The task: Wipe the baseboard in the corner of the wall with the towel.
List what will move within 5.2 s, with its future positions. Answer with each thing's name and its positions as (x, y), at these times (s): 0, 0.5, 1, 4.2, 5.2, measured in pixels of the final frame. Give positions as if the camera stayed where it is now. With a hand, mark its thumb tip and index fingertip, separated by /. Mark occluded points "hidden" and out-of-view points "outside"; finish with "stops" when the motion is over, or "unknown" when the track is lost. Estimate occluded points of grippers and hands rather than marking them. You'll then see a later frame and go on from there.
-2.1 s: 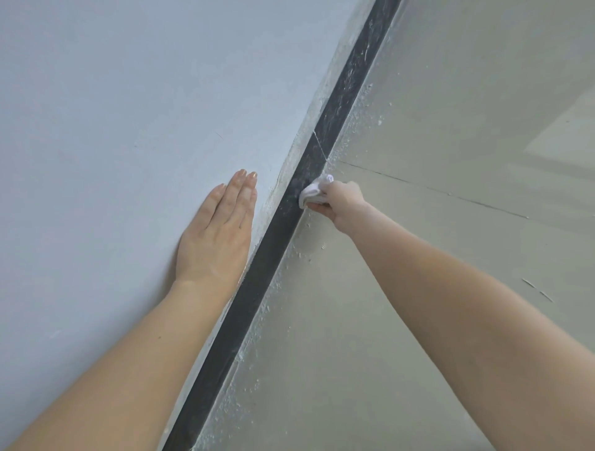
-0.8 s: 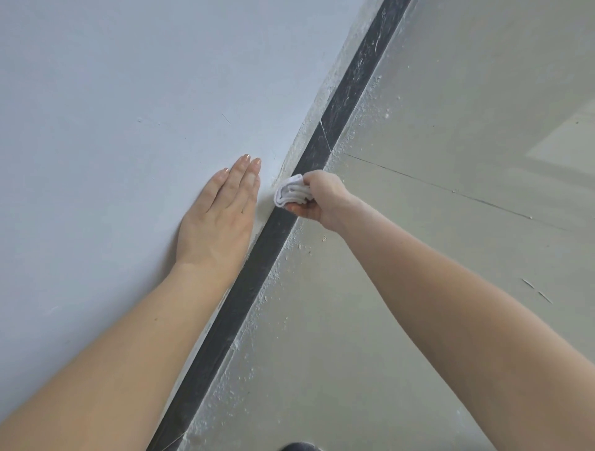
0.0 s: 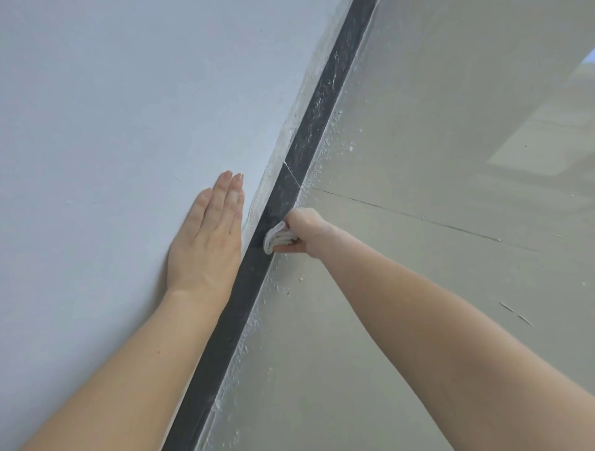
small white towel: (277, 238) (305, 216) (272, 248) (331, 133) (336, 128)
right hand: (286, 220)/(281, 217) (315, 204)/(310, 212) (282, 240)/(274, 241) (341, 118)/(344, 116) (337, 119)/(335, 128)

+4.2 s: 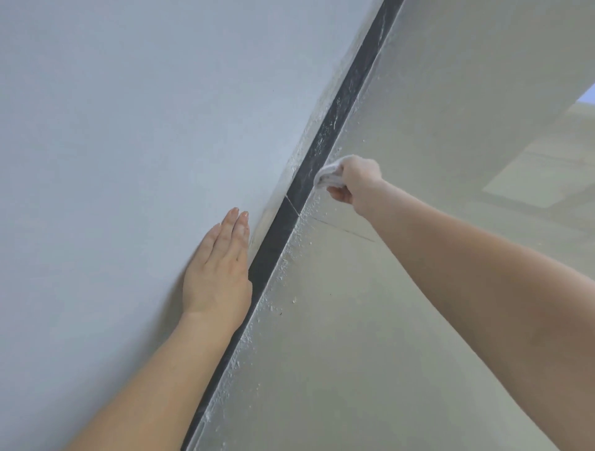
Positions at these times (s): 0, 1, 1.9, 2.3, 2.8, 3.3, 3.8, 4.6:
small white towel: (329, 175) (334, 170) (322, 176) (316, 179) (305, 194) (293, 210) (358, 101) (357, 111)
left hand: (248, 265)/(248, 213) (312, 102)/(318, 61) unknown

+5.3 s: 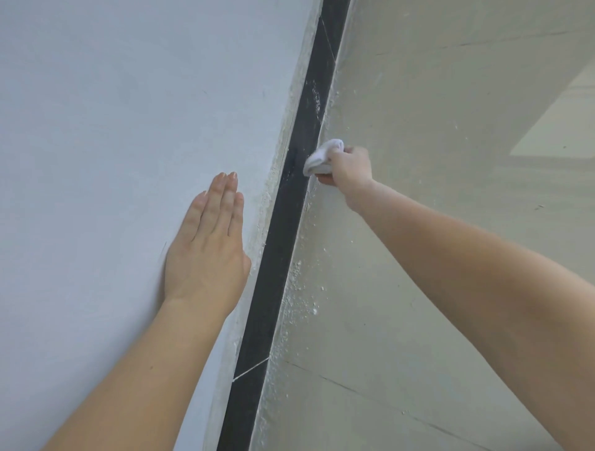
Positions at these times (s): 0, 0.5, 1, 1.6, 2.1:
small white towel: (321, 158) (269, 261) (303, 247) (315, 153) (351, 158)
left hand: (248, 235)/(243, 177) (247, 238)/(239, 177) (245, 239)/(239, 178) (249, 208)/(242, 145) (247, 92)/(232, 21)
right hand: (333, 152)/(326, 159) (277, 250)/(268, 260) (310, 235)/(297, 247) (324, 148)/(323, 147) (363, 149)/(363, 148)

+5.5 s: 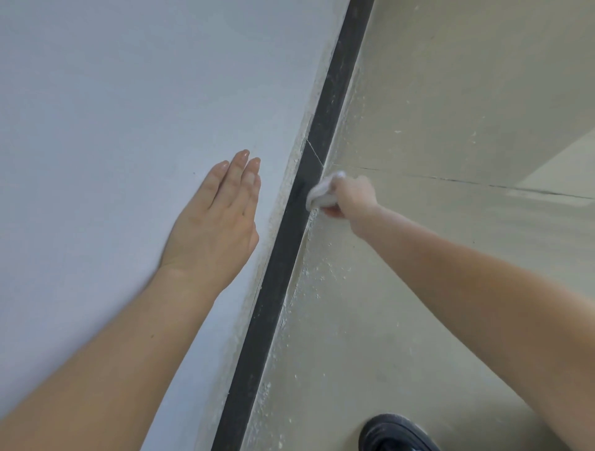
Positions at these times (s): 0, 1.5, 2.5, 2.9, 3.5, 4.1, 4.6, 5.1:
small white towel: (323, 192) (327, 184) (363, 45) (345, 149) (306, 224) (340, 140) (338, 83) (321, 139)
left hand: (256, 215)/(259, 162) (288, 176)/(282, 133) (284, 163)/(279, 112) (299, 103)/(305, 54) (302, 54)/(304, 45) (314, 42)/(315, 31) (309, 54)/(310, 42) (304, 77)/(312, 25)
right hand: (332, 190)/(329, 194) (338, 168)/(330, 183) (359, 24)/(365, 42) (344, 132)/(351, 144) (312, 217)/(308, 214) (350, 135)/(340, 140) (342, 81)/(337, 77) (327, 132)/(321, 136)

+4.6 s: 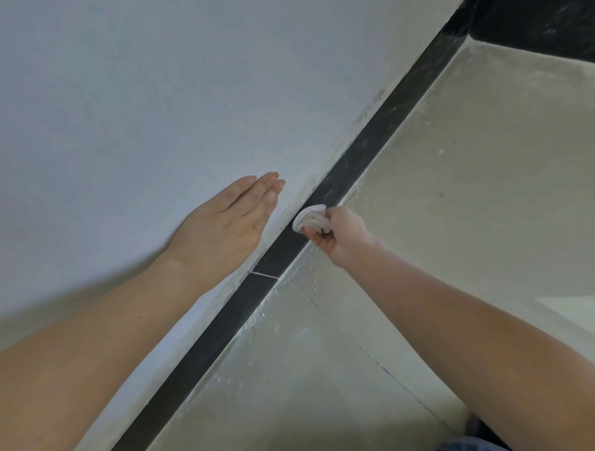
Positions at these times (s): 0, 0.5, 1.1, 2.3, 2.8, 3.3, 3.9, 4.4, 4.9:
small white towel: (311, 219) (270, 272) (324, 231) (293, 263) (304, 254) (369, 159) (353, 155) (348, 203) (358, 173)
right hand: (319, 216)/(310, 216) (281, 264)/(270, 270) (325, 236)/(316, 234) (300, 255)/(298, 250) (313, 246)/(312, 249) (383, 152)/(379, 151) (363, 152)/(352, 157) (354, 200)/(345, 202) (367, 163)/(360, 162)

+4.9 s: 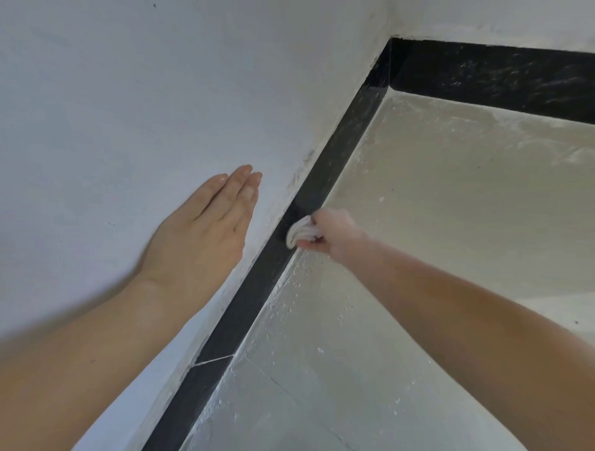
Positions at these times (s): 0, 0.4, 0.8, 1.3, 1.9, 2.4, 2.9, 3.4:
small white towel: (302, 232) (294, 235) (350, 150) (404, 73) (404, 76) (371, 117) (366, 104) (387, 87)
left hand: (240, 226)/(255, 175) (284, 174)/(301, 120) (275, 108)/(307, 86) (328, 89)/(343, 33) (348, 76)/(367, 40) (349, 73)/(362, 43) (342, 74)/(362, 33) (343, 70)/(356, 42)
right hand: (310, 221)/(303, 220) (305, 224)/(298, 230) (356, 150)/(355, 145) (412, 69)/(405, 76) (411, 80)/(409, 82) (374, 116)/(365, 113) (365, 107)/(362, 93) (385, 82)/(383, 82)

